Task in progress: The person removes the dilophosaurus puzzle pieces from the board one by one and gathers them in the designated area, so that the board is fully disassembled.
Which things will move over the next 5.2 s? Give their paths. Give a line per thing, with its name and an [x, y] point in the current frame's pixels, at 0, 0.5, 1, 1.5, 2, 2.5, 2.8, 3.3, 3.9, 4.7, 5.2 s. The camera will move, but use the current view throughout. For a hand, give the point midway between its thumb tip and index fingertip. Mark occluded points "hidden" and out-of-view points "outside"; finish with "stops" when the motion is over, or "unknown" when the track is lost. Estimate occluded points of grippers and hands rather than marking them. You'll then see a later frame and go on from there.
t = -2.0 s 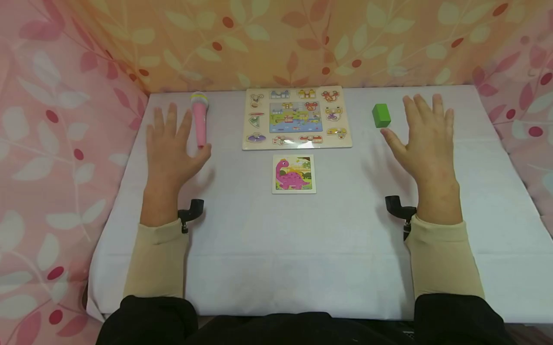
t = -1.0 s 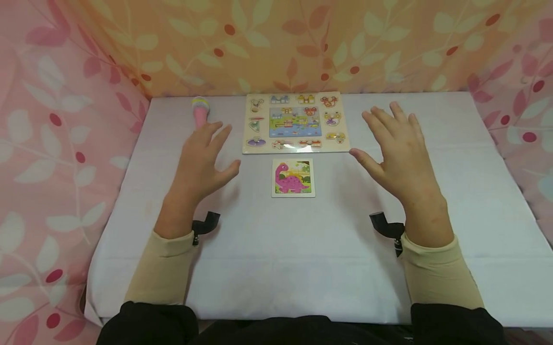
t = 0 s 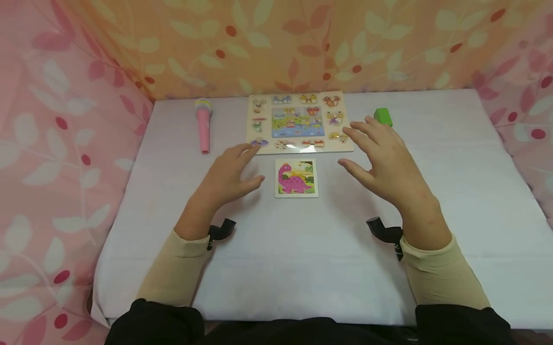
pink dinosaur head puzzle piece: [284, 168] [284, 168] [284, 168] [284, 168] [284, 168] [283, 169] [284, 169] [284, 167] [285, 166] [288, 156] [303, 150]
left hand: [259, 161] [272, 177] [277, 181] stops
right hand: [342, 146] [309, 153] [292, 149] [279, 159] [281, 169] [283, 169] [283, 168] [284, 166] [284, 166] [291, 157] [307, 152]

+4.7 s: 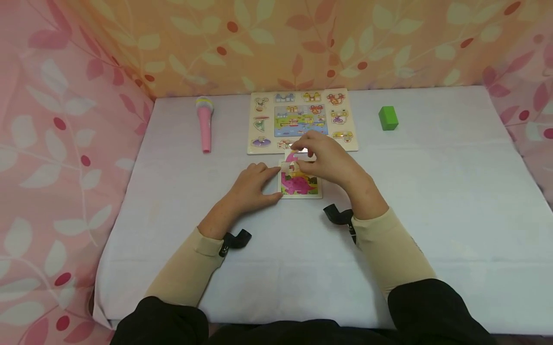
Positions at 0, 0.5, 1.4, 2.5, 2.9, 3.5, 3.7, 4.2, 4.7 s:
pink dinosaur head puzzle piece: [291, 157] [307, 153] [345, 148] [330, 165] [330, 167] [330, 167] [330, 167] hidden hidden
right hand: [294, 157] [311, 153] [351, 146] [333, 163] [335, 158] [328, 150] [319, 153] [295, 162] [293, 171]

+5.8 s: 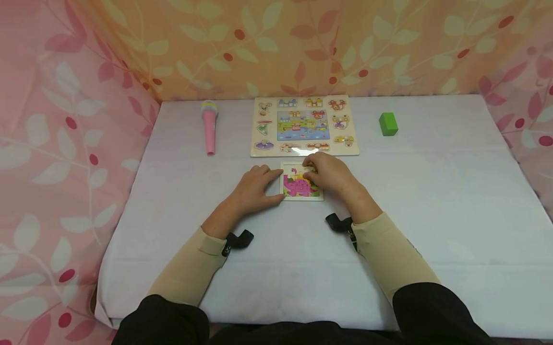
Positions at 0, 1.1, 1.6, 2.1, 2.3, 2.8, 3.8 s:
pale sky puzzle piece with pink tab: [300, 170] [300, 169] [299, 168] [300, 167] [301, 167] [302, 163] [352, 142]
right hand: [303, 172] [302, 170] [302, 170] [301, 169] [300, 170] [303, 165] [355, 143]

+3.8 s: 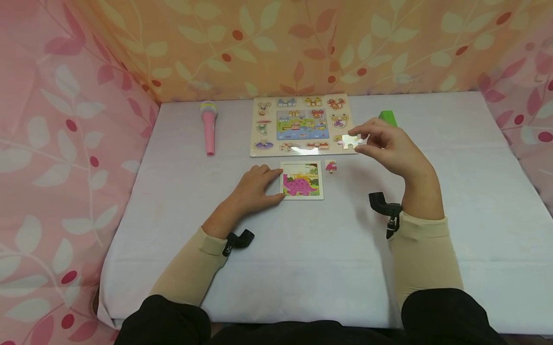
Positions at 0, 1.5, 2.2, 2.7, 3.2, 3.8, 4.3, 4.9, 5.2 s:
pale sky puzzle piece with pink tab: [351, 141] [351, 164] stops
right hand: [354, 142] [352, 165] [344, 154] [327, 159] [314, 170] stops

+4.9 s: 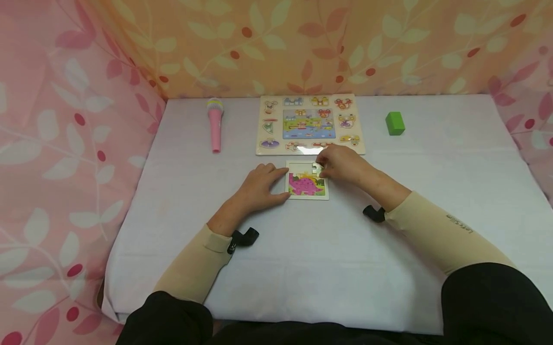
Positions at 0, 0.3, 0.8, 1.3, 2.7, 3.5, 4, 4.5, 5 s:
green foliage corner puzzle piece: [318, 169] [318, 169] [322, 164] [336, 158] [384, 166] [380, 168] stops
right hand: [318, 171] [319, 170] [325, 163] [339, 159] [388, 164] [384, 164] [377, 156] [362, 150] [337, 148]

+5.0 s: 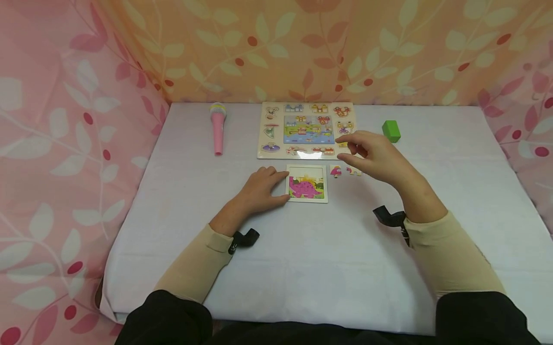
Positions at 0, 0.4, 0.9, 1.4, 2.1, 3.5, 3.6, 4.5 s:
pink dinosaur neck puzzle piece: [296, 184] [296, 184] [296, 184] [296, 184] [296, 181] [303, 168] [307, 166] [340, 170]
right hand: [337, 151] [313, 160] [297, 176] [296, 184] [296, 183] [303, 170] [307, 169] [341, 173]

